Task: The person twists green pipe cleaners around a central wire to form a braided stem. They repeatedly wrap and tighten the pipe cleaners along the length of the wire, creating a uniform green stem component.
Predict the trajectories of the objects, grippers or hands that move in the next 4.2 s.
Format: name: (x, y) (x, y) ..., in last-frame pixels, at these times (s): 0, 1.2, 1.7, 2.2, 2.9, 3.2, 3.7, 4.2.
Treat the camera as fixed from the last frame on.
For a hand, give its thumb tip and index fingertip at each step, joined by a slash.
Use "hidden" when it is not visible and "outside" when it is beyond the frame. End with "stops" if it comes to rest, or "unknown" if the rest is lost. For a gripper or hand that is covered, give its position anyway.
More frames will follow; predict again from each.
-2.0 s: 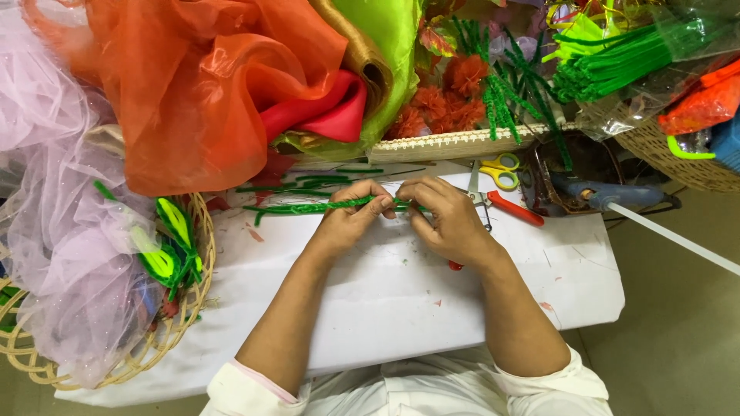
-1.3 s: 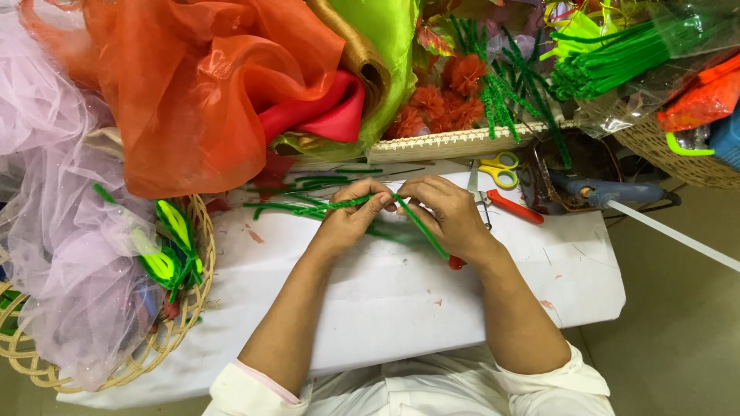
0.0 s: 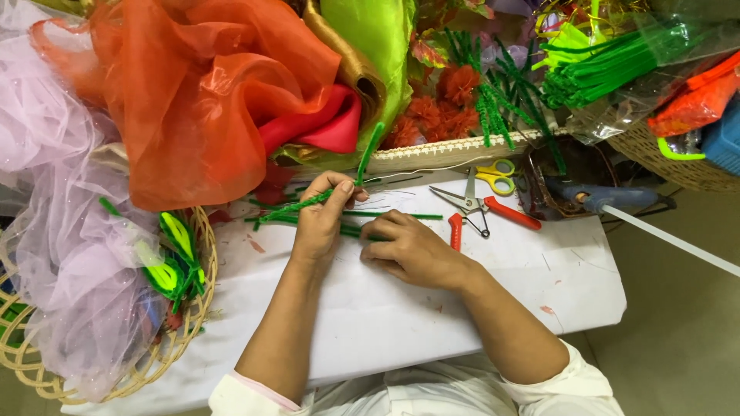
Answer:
green pipe cleaner stem twisted on wire: (327, 195) (352, 206) (354, 208) (354, 211) (351, 207) (350, 208) (327, 198) (330, 198)
bunch of loose green pipe cleaners: (347, 229) (304, 223) (304, 223) (304, 223) (304, 223) (304, 223) (353, 230) (374, 203)
left hand: (351, 183)/(358, 188) (382, 200)/(385, 208) (386, 201)/(389, 208) (386, 204)/(388, 214) (382, 200)/(384, 209) (382, 198)/(385, 206) (353, 183)/(360, 186) (352, 188)/(358, 195)
right hand: (368, 259)/(369, 257) (394, 208)/(388, 200) (399, 206)/(392, 199) (402, 211)/(394, 209) (390, 213)/(387, 203) (395, 209)/(389, 203) (368, 253)/(366, 249) (384, 219)/(382, 213)

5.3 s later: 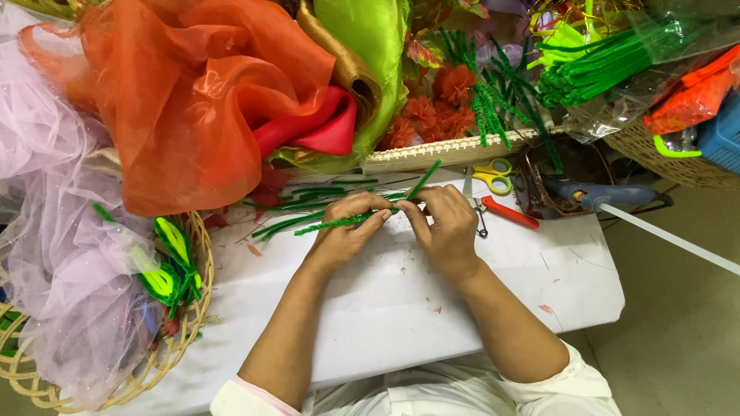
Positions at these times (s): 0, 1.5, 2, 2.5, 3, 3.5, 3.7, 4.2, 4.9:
green pipe cleaner stem twisted on wire: (361, 217) (348, 212) (352, 218) (356, 215) (349, 212) (349, 210) (348, 209) (353, 216) (345, 207)
left hand: (388, 211)/(394, 210) (382, 205)/(387, 203) (387, 211)/(392, 210) (388, 210)/(395, 211) (385, 207)/(392, 209) (383, 206)/(390, 208) (380, 203)/(389, 207) (384, 209)/(391, 207) (377, 200)/(385, 202)
right hand: (402, 200)/(410, 199) (394, 208)/(390, 202) (399, 203)/(412, 206) (399, 202)/(400, 202) (406, 206)/(394, 204) (400, 209)/(392, 204) (395, 213)/(391, 203) (403, 199)/(406, 199) (405, 208)/(395, 199)

